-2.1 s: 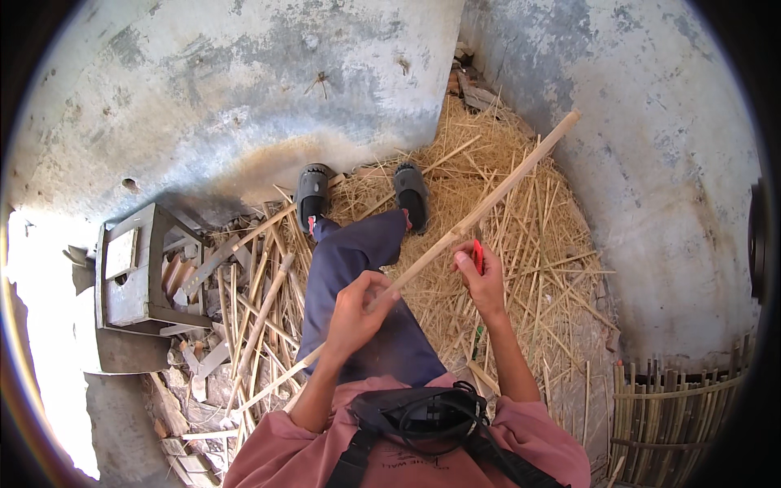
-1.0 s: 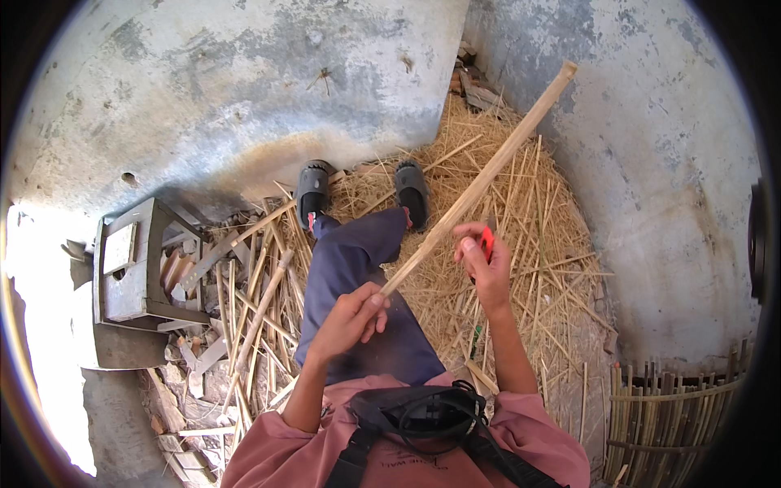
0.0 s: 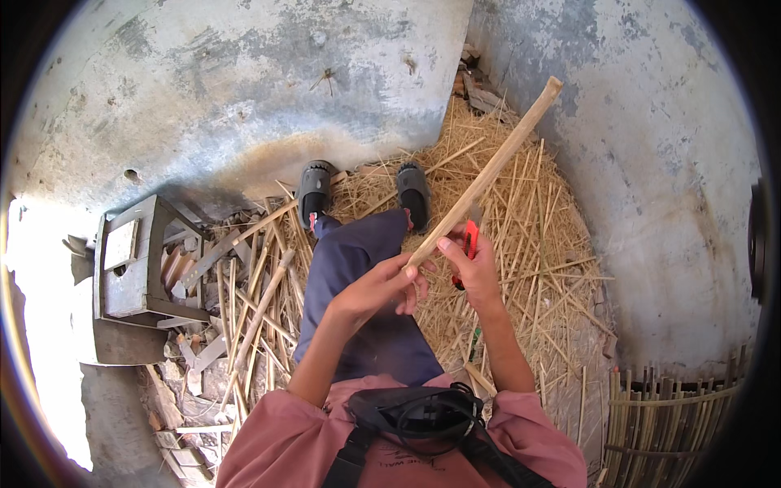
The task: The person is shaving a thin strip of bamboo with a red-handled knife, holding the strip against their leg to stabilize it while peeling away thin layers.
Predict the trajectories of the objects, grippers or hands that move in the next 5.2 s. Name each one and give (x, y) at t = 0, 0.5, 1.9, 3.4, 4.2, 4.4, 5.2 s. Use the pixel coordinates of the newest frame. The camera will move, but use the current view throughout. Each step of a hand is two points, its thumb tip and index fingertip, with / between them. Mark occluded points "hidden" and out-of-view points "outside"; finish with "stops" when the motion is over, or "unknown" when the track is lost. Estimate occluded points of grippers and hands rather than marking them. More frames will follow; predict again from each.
long bamboo strip: (427, 246) (421, 248) (423, 254) (422, 246) (421, 240) (425, 238) (416, 235)
red-handled knife: (470, 240) (452, 258) (425, 280) (429, 274) (430, 265) (435, 261) (427, 260)
left hand: (418, 269)/(428, 272) (418, 271)/(417, 271) (430, 299)/(418, 273) (424, 282)/(416, 252) (425, 276)/(415, 249) (427, 275)/(417, 251) (395, 273)/(392, 257)
right hand: (445, 238)/(439, 230) (453, 264)/(450, 250) (430, 295)/(426, 278) (432, 291)/(429, 273) (434, 282)/(430, 263) (437, 279)/(435, 259) (434, 266)/(436, 255)

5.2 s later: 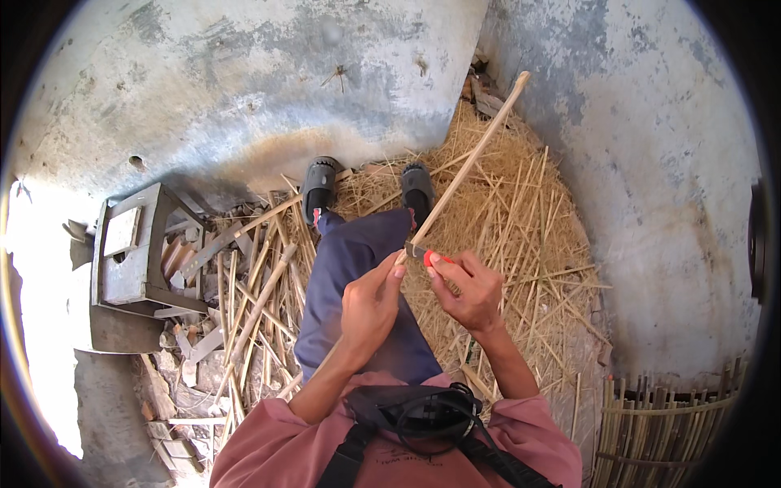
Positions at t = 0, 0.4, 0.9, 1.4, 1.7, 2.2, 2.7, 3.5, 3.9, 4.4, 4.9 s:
long bamboo strip: (421, 233) (387, 257) (419, 250) (417, 243) (414, 248) (415, 247) (416, 245) (420, 242) (414, 260) (395, 295) (383, 302)
red-handled knife: (432, 257) (523, 217) (435, 272) (425, 273) (422, 273) (422, 274) (424, 268) (433, 257) (466, 222) (497, 181) (490, 181)
left hand: (399, 269)/(397, 253) (376, 292)/(369, 270) (407, 287)/(402, 264) (417, 290)/(400, 251) (418, 287)/(406, 256) (418, 286)/(409, 264) (420, 278)/(412, 258) (412, 275)/(404, 262) (401, 287)/(396, 276) (394, 305)/(388, 295) (382, 316)/(376, 306)
right hand: (439, 264)/(440, 253) (520, 223)/(519, 215) (428, 278)/(429, 258) (421, 283)/(422, 255) (419, 284)/(420, 256) (420, 283)/(422, 261) (422, 276)/(424, 256) (436, 258)/(440, 240) (460, 228)/(465, 214) (492, 188)/(495, 178) (485, 179)/(489, 171)

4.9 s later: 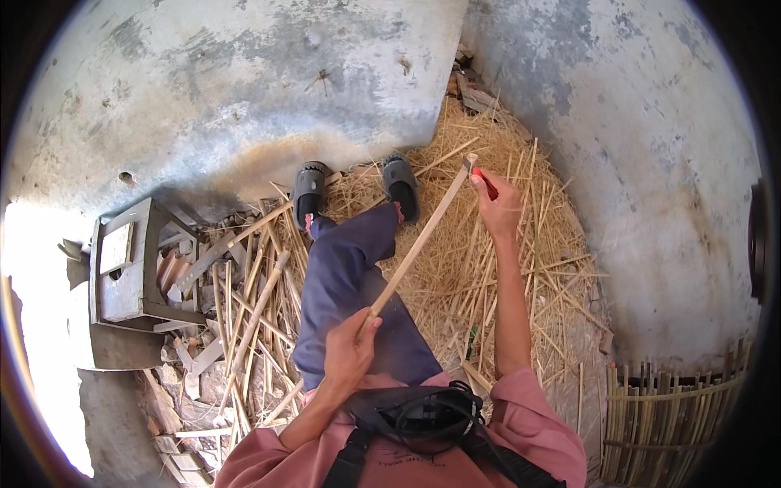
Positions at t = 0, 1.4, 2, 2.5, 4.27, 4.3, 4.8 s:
long bamboo strip: (378, 305) (370, 283) (331, 277) (304, 271) (411, 256) (412, 255) (416, 253)
red-handled knife: (481, 178) (494, 171) (464, 207) (520, 210) (432, 278) stops
left hand: (379, 319)/(372, 310) (361, 304)/(357, 290) (310, 299)/(312, 287) (276, 295)/(283, 289) (396, 276)/(414, 288) (396, 276)/(413, 287) (421, 309)/(403, 267)
right hand: (476, 176)/(480, 168) (477, 166)/(471, 154) (470, 214)/(469, 204) (506, 224)/(492, 227) (422, 288)/(427, 266) stops

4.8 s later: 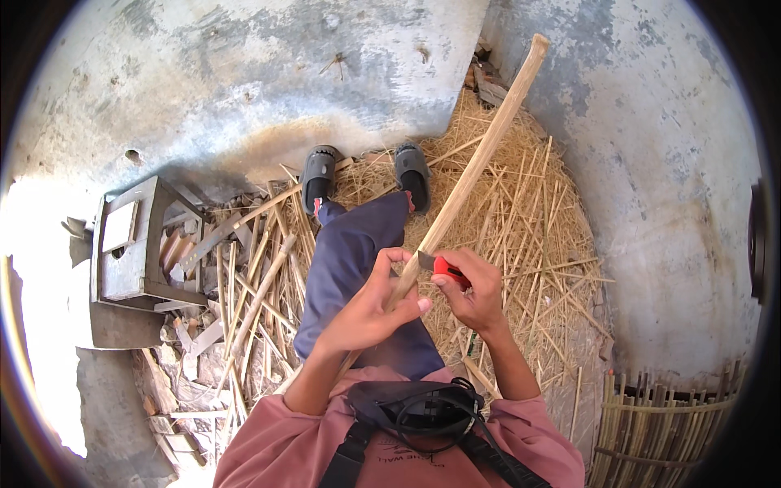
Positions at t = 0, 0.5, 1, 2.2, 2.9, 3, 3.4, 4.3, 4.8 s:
long bamboo strip: (428, 244) (419, 245) (416, 243) (413, 242) (412, 244) (413, 243) (420, 228) (413, 243) (418, 239)
red-handled knife: (442, 266) (428, 276) (428, 271) (424, 269) (424, 273) (426, 271) (437, 246) (422, 270) (430, 261)
left hand: (429, 302)/(414, 257) (432, 292)/(421, 250) (433, 285)/(426, 252) (429, 284)/(416, 278) (430, 286)/(406, 293) (433, 284)/(403, 294) (425, 284)/(404, 290) (430, 283)/(411, 281) (430, 274)/(409, 279)
right hand: (429, 280)/(435, 255) (426, 286)/(428, 261) (427, 283)/(430, 260) (424, 281)/(420, 249) (425, 280)/(423, 254) (426, 278)/(425, 251) (431, 256)/(435, 228) (422, 279)/(419, 253) (430, 270)/(429, 243)

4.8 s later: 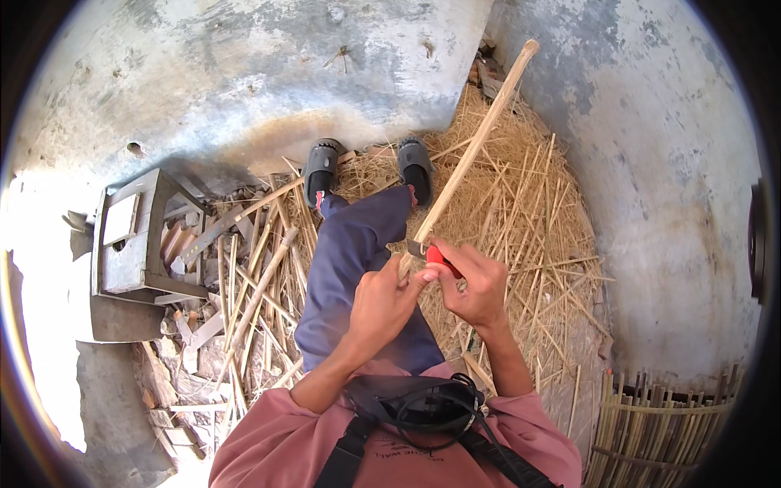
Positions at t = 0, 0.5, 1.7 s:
long bamboo strip: (422, 233) (421, 229) (406, 284)
red-handled knife: (434, 255) (432, 254) (521, 192)
left hand: (434, 268)/(412, 273) (418, 272)/(394, 275) (391, 308)/(377, 321)
right hand: (434, 264)/(434, 237) (429, 263)/(431, 235) (525, 182)/(507, 180)

